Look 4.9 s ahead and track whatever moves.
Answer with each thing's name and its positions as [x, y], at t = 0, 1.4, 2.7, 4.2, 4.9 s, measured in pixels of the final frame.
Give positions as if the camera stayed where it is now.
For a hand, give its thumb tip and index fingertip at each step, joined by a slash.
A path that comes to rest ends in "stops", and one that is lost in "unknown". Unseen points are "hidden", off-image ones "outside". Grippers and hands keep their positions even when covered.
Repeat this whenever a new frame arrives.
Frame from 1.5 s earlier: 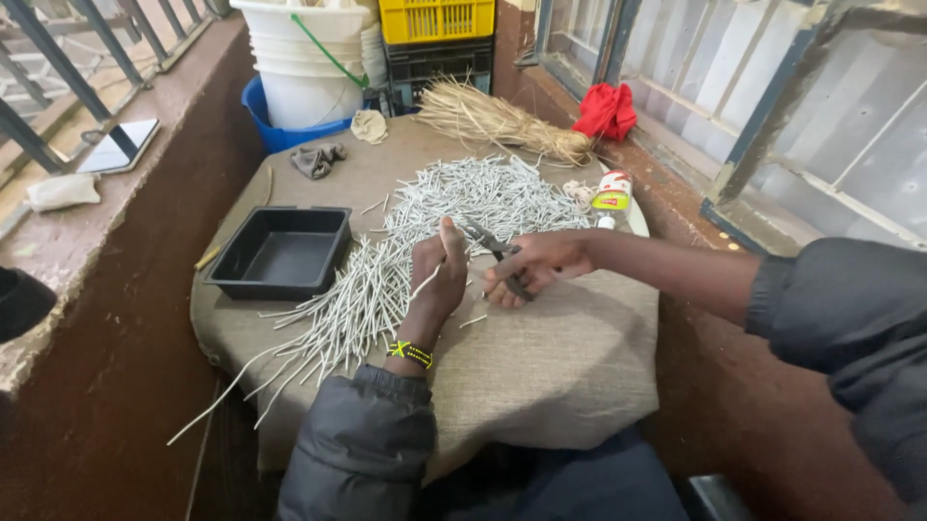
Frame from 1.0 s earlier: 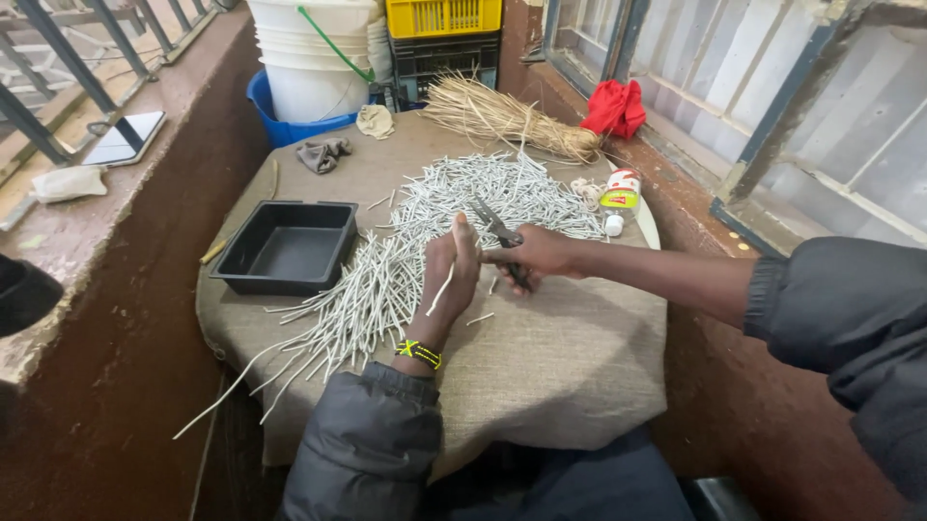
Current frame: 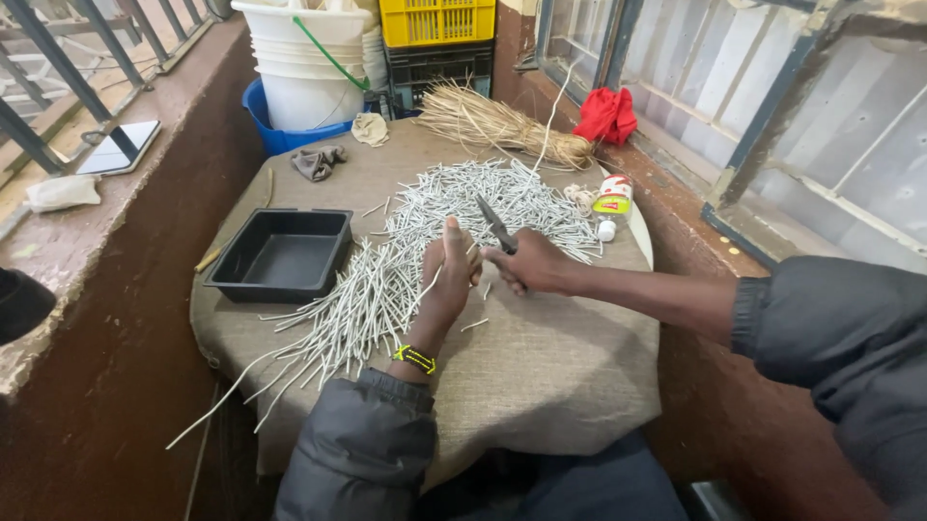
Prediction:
dark metal pliers: [501, 234] [492, 233] [496, 253] [548, 236] [534, 246]
left hand: [447, 217]/[466, 272] [440, 214]/[454, 264] [382, 234]/[378, 230] [478, 243]/[488, 247] [431, 196]/[448, 236]
right hand: [481, 255]/[503, 274] [475, 263]/[498, 282] [485, 259]/[480, 286] [530, 236]/[515, 266] [517, 249]/[511, 281]

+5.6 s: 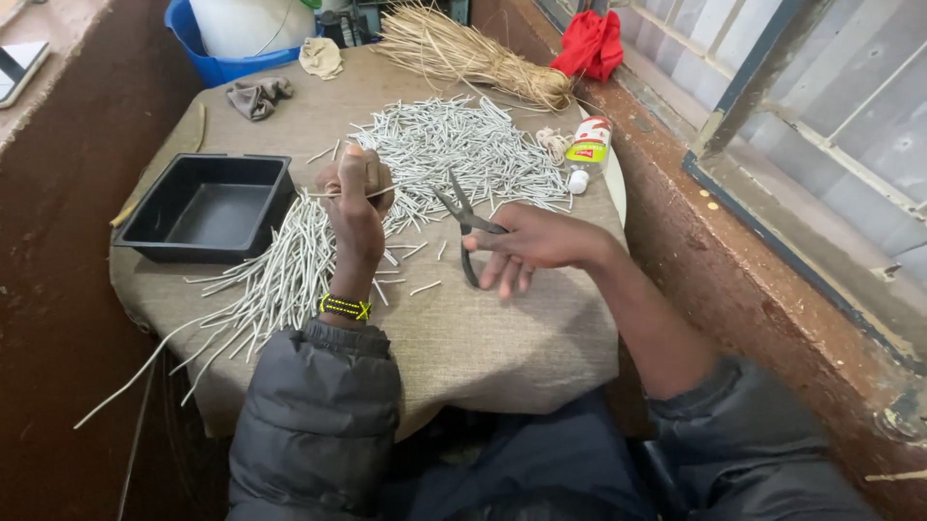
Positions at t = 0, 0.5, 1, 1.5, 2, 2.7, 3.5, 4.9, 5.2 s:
dark metal pliers: [468, 221] [479, 201] [463, 190] [456, 192] [450, 193] [443, 195] [435, 177] [442, 190] [447, 189]
short white wire piece: [350, 195] [363, 198] [384, 198] [376, 201] [387, 199] [392, 198] [378, 193] [382, 202] [396, 203]
left hand: [353, 144]/[361, 195] [372, 156]/[370, 203] [407, 154]/[412, 199] [384, 152]/[395, 200] [401, 154]/[418, 207] [401, 154]/[422, 205] [367, 147]/[401, 197] [384, 154]/[418, 212] [405, 161]/[429, 215]
right hand: [467, 240]/[475, 265] [473, 216]/[480, 232] [452, 200]/[436, 207] [447, 200]/[431, 213] [420, 211]/[431, 228] [419, 219]/[433, 239] [429, 209]/[442, 234] [413, 226]/[436, 236] [422, 230]/[436, 239]

